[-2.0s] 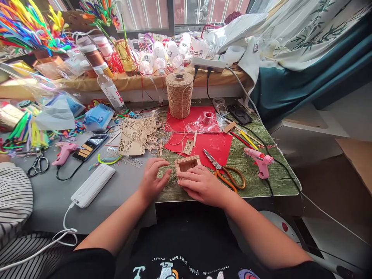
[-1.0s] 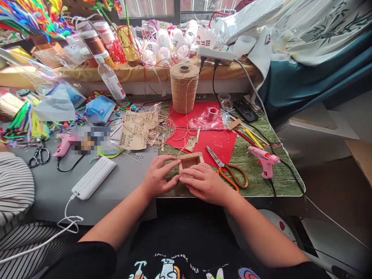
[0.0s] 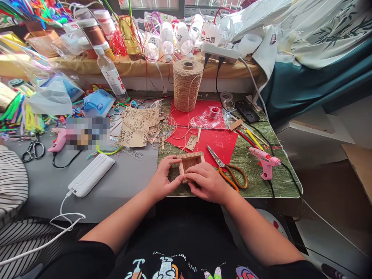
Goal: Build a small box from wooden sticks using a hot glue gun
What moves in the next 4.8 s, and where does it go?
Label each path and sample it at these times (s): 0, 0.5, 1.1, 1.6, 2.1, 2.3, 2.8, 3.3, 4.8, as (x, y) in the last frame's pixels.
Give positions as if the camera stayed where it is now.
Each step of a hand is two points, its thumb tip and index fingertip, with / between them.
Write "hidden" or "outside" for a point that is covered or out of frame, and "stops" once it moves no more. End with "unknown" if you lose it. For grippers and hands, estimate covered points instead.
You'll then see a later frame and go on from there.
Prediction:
pink hot glue gun: (266, 162) (266, 162) (266, 162) (269, 160) (272, 158) (248, 161) (201, 167) (199, 165) (199, 165)
left hand: (182, 176)/(181, 161) (182, 176)/(180, 161) (181, 176)/(180, 160) (181, 175)/(180, 155) (181, 175)/(181, 154) (179, 172)/(181, 156) (172, 164)/(176, 158) (176, 169)/(172, 165) (185, 185)/(180, 156)
right hand: (191, 183)/(184, 180) (190, 183)/(183, 179) (256, 181)/(261, 178) unknown

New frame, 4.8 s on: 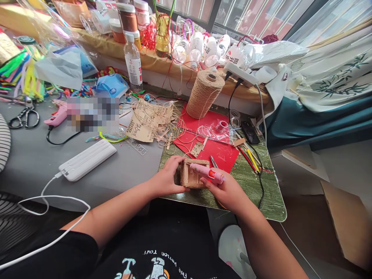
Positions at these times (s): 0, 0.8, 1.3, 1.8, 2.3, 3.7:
pink hot glue gun: (208, 173) (208, 178) (209, 182) (212, 180) (210, 181) (211, 188)
right hand: (201, 179)/(194, 170) (202, 184)/(193, 172) (204, 187)/(193, 175) (205, 187)/(195, 174) (202, 187)/(193, 173) (206, 197)/(195, 186)

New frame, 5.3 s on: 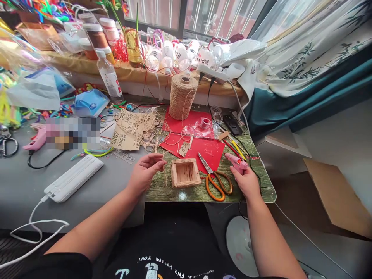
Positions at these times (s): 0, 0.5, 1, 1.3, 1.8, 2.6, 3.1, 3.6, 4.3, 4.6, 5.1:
jute twine strand: (165, 156) (174, 156) stops
left hand: (163, 162)/(162, 156) (175, 164)/(171, 160) (174, 161)/(171, 157) stops

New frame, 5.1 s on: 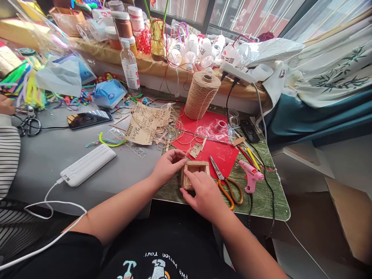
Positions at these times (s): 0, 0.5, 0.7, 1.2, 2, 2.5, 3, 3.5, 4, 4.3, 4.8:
right hand: (184, 188)/(184, 170) (183, 188)/(183, 169) (183, 188)/(183, 169) (184, 188)/(183, 174) (188, 190)/(186, 181) (189, 191)/(185, 187) (189, 191)/(184, 186) (188, 191)/(184, 185) (218, 190)/(218, 189) (228, 185)/(227, 183) (225, 193)/(228, 184)

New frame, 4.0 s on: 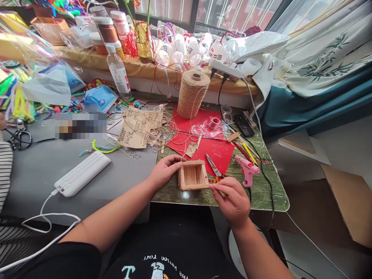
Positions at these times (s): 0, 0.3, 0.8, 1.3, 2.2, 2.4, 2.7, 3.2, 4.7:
orange-handled scissors: (217, 174) (220, 180) (220, 180) (224, 180) (212, 178) (213, 174) (207, 174) (205, 169) (202, 163)
left hand: (183, 163)/(185, 160) (182, 160)/(183, 160) (180, 159)/(179, 156) (177, 161)/(178, 159) stops
right hand: (213, 188)/(213, 186) (224, 181)/(223, 179) (223, 189)/(225, 180) (231, 193)/(231, 181) (216, 189)/(221, 179) (215, 192)/(223, 177) (211, 185)/(215, 174) (209, 178)/(213, 168) (212, 167)/(209, 161)

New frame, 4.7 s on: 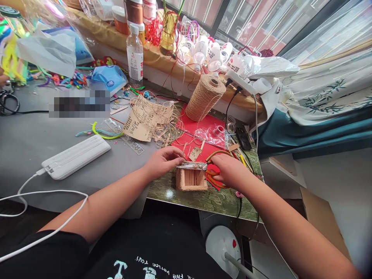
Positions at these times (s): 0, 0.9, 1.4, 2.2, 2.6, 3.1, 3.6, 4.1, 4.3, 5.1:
orange-handled scissors: (206, 167) (207, 167) (207, 167) (211, 161) (209, 162) (208, 163) (215, 165) stops
jute twine strand: (184, 157) (184, 156) (184, 155) (175, 146) hidden hidden hidden hidden hidden hidden
left hand: (184, 160)/(183, 158) (184, 160)/(183, 159) (183, 158)/(183, 157) (175, 148)/(175, 147) (184, 164)/(181, 161) (186, 164)/(181, 164) (186, 165)/(180, 163) (187, 160)/(180, 164) (188, 163)/(182, 163) (189, 163)/(183, 163)
right hand: (213, 172)/(212, 166) (214, 170)/(214, 170) (212, 172)/(212, 166) (212, 169)/(215, 164) (206, 171)/(210, 169) (206, 170)/(210, 167) (218, 172)/(215, 173) (216, 175)/(213, 173) (217, 176)/(214, 173) (207, 178)/(202, 173)

